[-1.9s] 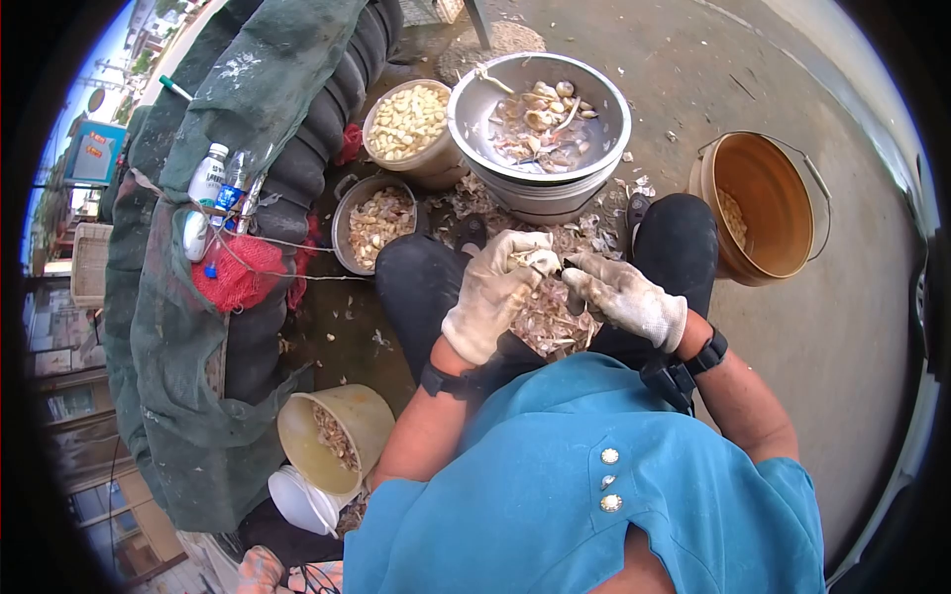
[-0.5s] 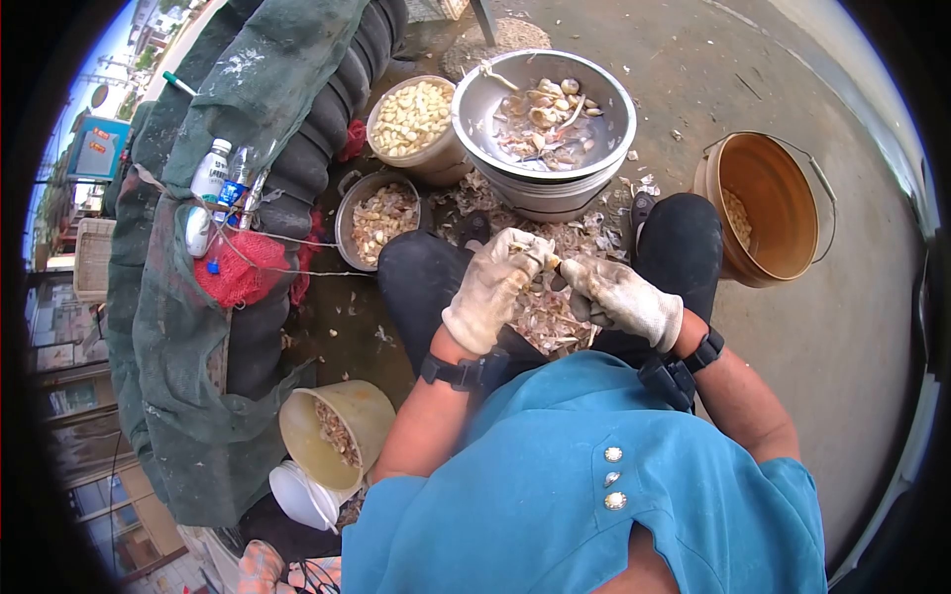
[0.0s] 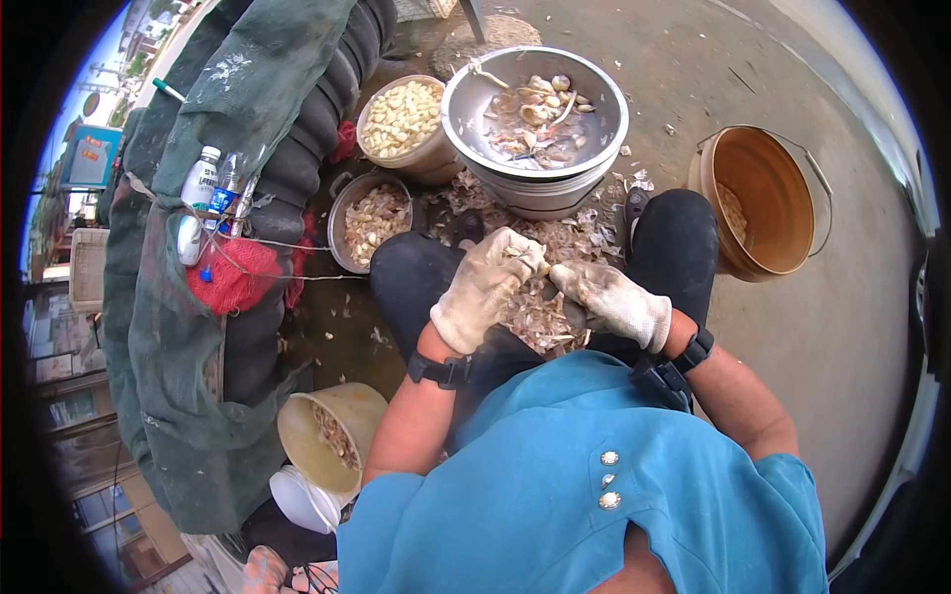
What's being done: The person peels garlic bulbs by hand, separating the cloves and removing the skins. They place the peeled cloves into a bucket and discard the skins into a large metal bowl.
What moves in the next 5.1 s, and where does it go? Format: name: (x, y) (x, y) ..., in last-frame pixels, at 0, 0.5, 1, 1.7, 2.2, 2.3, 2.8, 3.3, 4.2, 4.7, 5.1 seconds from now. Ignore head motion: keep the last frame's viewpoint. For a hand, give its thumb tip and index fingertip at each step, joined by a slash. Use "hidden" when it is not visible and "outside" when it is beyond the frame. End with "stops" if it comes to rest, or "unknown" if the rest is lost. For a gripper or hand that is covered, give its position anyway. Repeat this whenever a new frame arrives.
garlic bulb: (536, 266) (536, 261) (536, 276) (532, 288) (531, 288) (530, 289) (533, 284) (535, 289) (532, 310) (534, 311) (537, 274)
left hand: (530, 268)/(539, 265) (523, 252)/(541, 253) (524, 269)/(538, 278) (523, 261)/(539, 277) (528, 266)/(536, 279) (532, 271)/(537, 283) (521, 262)/(537, 276) (528, 271)/(537, 284) (533, 288)/(540, 294) (540, 290)/(543, 305) (543, 288)/(551, 275)
right hand: (558, 276)/(556, 301) (558, 269)/(548, 291) (566, 287)/(564, 276) (565, 290)/(553, 286) (560, 296)/(559, 281) (560, 298)/(561, 287) (564, 290)/(552, 284) (571, 296)/(569, 280) (578, 321)/(566, 303) (578, 319)/(554, 298) (576, 289)/(562, 279)

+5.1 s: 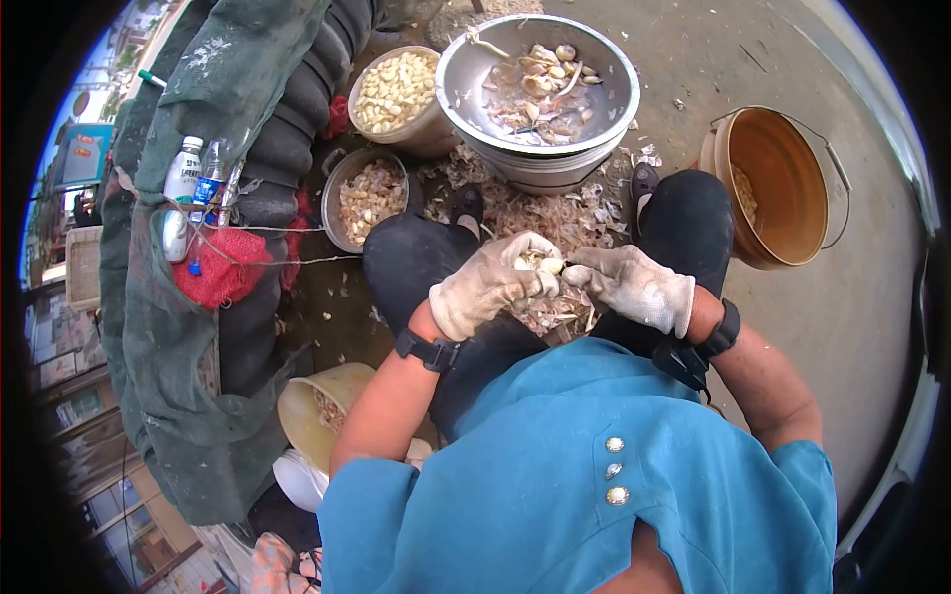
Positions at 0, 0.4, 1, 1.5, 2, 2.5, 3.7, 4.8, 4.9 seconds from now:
garlic bulb: (541, 264) (540, 260) (536, 273) (535, 286) (539, 290) (536, 283) (536, 288) (529, 298) (530, 302)
left hand: (548, 281)/(556, 264) (546, 274)/(560, 253) (522, 261)/(549, 253) (533, 289)/(552, 264) (533, 309)/(548, 266) (523, 258)/(552, 266) (541, 304)/(538, 275) (528, 289)/(533, 284) (529, 297)/(534, 294)
right hand: (582, 280)/(568, 267) (569, 269)/(562, 277) (557, 281)/(546, 273) (566, 293)/(557, 271) (570, 297)/(557, 279) (560, 312)/(547, 302) (569, 294)/(559, 280) (566, 312)/(574, 302) (567, 316)/(572, 306)

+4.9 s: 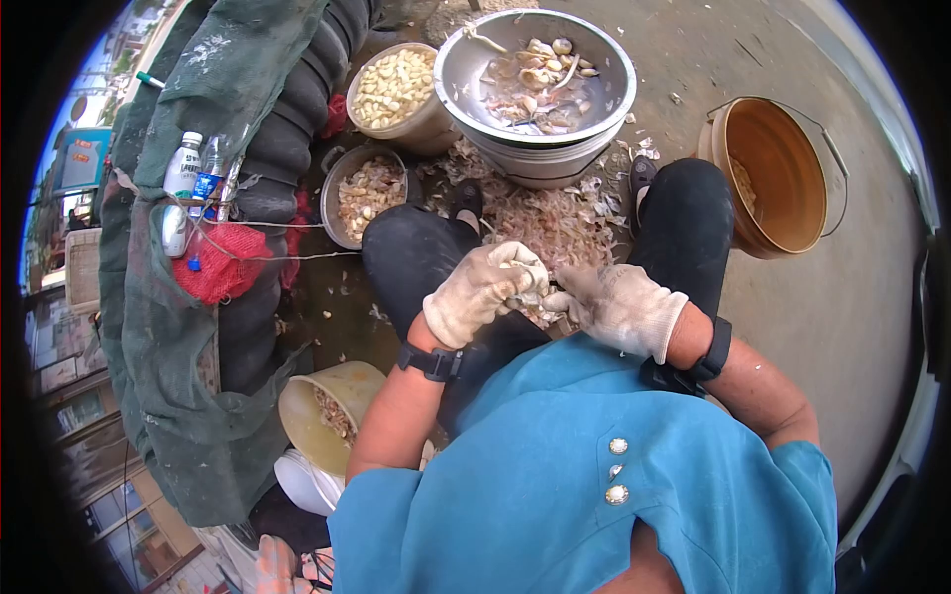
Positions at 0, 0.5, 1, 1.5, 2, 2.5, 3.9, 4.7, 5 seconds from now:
garlic bulb: (532, 285) (531, 305) (532, 299) (542, 285) (555, 271) (551, 275) (540, 302) (531, 306) (531, 291)
small dark-handled knife: hidden hidden hidden (572, 275) (583, 263) (577, 273) (579, 272) (571, 264) (571, 253)
peeled garlic clove: hidden hidden hidden hidden hidden hidden hidden (552, 296) (559, 274)
left hand: (531, 279)/(536, 279) (525, 286)/(533, 291) (528, 278)/(539, 284) (538, 263)/(545, 275) (545, 265)/(561, 266) (537, 257)/(563, 257) (533, 305)/(548, 299) (526, 285)/(544, 295) (529, 276)/(542, 283)
right hand: (569, 301)/(574, 291) (565, 316)/(561, 306) (578, 287)/(567, 281) (555, 304)/(562, 276) (575, 280)/(583, 260) (581, 291)/(574, 274) (558, 293)/(566, 287) (561, 286)/(560, 302) (547, 287)/(553, 266)

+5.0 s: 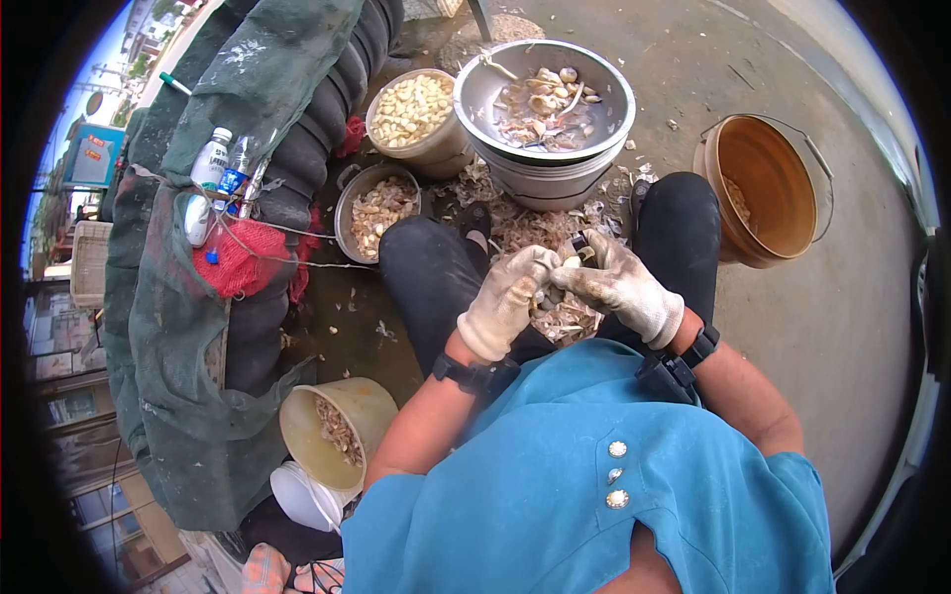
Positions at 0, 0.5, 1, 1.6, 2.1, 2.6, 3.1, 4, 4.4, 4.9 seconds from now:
garlic bulb: (545, 281) (534, 257) (554, 243) (556, 261) (558, 258) (556, 260) (550, 258) (559, 267) (542, 254) (541, 248)
small dark-handled knife: (581, 245) (647, 203) (718, 186) (578, 242) (596, 230) (590, 237) (585, 241) (577, 252) hidden hidden
peeled garlic clove: (571, 264) (633, 216) hidden hidden hidden hidden hidden hidden hidden hidden
left hand: (543, 265)/(555, 275) (519, 225)/(552, 243) (556, 255)/(564, 231) (574, 274)/(575, 259) (560, 263)/(567, 239) (552, 258)/(569, 243) (556, 257)/(560, 248) (554, 292)/(557, 270) (533, 256)/(543, 250) (542, 256)/(550, 245)
right hand: (560, 274)/(564, 259) (631, 219)/(625, 210) (698, 187)/(701, 200) (563, 255)/(586, 265) (586, 236)/(578, 259) (581, 242)/(572, 257) (574, 251)/(579, 272) (560, 270)/(580, 265) (579, 226)/(578, 247) (554, 241)/(557, 252)

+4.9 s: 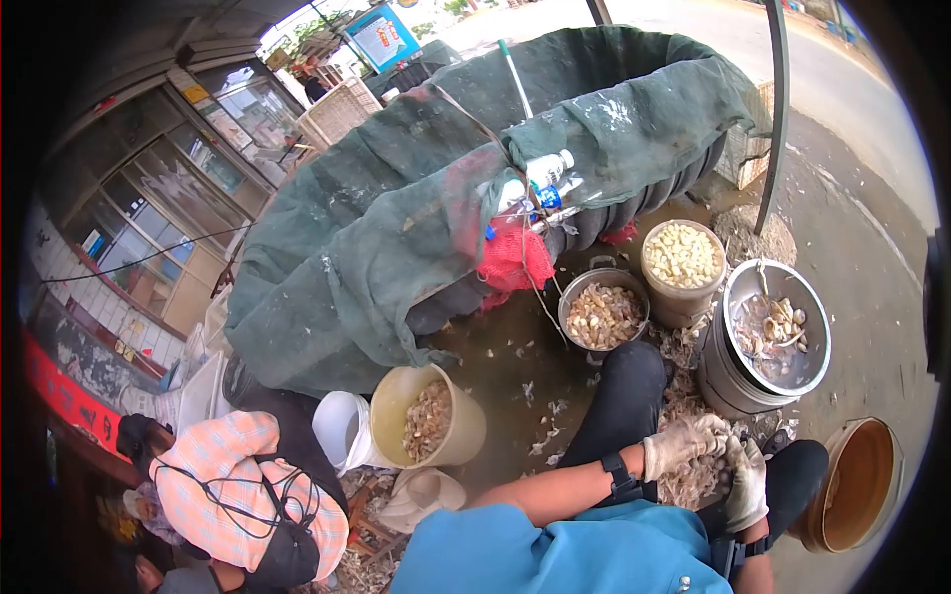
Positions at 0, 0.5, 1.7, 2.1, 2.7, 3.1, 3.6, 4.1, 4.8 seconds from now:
small dark-handled knife: hidden hidden (732, 448) (735, 446) (734, 448) (733, 449) (732, 450) (751, 442) (751, 445)
left hand: (718, 441)/(723, 437) (722, 428)/(728, 427) (725, 433)/(727, 440) (722, 435)/(729, 434) (725, 430)/(730, 431) (723, 429)/(720, 437) (720, 419)/(733, 426) (718, 438)/(725, 445) (722, 450)/(727, 451)
right hand: (734, 437)/(728, 445) (738, 455)/(729, 450) (732, 458)/(718, 459) (739, 450)/(724, 461) (743, 444)/(728, 447) (726, 453)/(720, 444) (729, 461)/(725, 456) (739, 447)/(734, 445) (737, 448)/(734, 451)

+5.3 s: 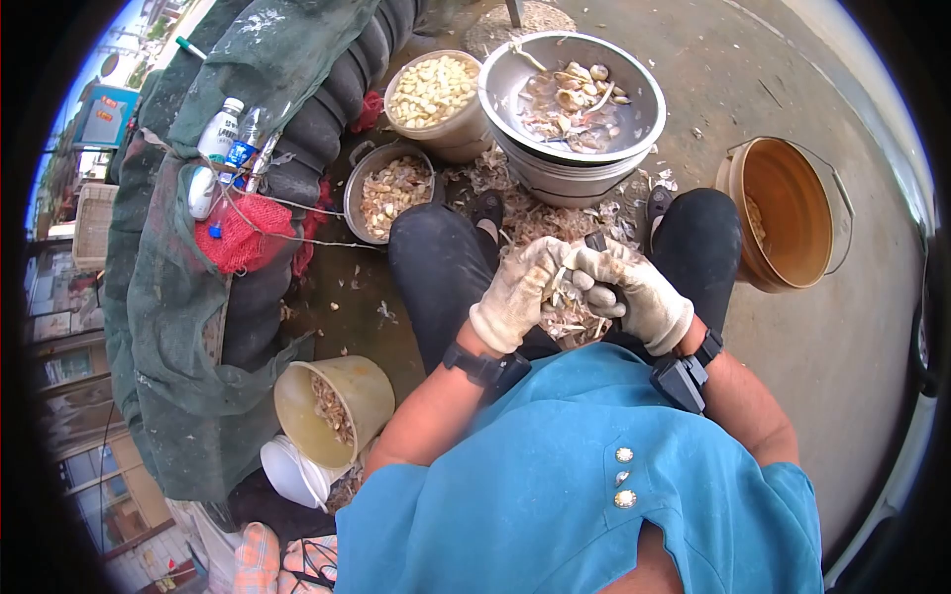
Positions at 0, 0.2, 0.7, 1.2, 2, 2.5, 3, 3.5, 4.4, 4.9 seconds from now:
garlic bulb: (559, 276) (563, 261) (556, 270) (561, 247) (577, 256) (582, 258) (576, 252) (571, 256) (576, 241) (575, 246)
small dark-handled knife: (596, 242) (600, 236) (722, 217) (799, 209) (605, 250) (617, 234) (617, 230) (620, 228) (609, 243) (613, 243)
left hand: (551, 253)/(567, 262) (553, 247)/(571, 256) (552, 251)/(567, 251) (561, 267)/(568, 238) (576, 288)/(587, 275) (585, 277)/(590, 250) (562, 264)/(583, 234) (555, 256)/(582, 238) (581, 272)/(576, 228) (574, 263)/(590, 245)
right hand: (591, 256)/(578, 260) (578, 251)/(572, 251) (618, 230)/(592, 247) (788, 199)/(784, 203) (586, 262)/(588, 254) (602, 239)/(601, 257) (603, 236)/(603, 258) (605, 227)/(606, 253) (589, 252)/(588, 258) (598, 259)/(591, 270)

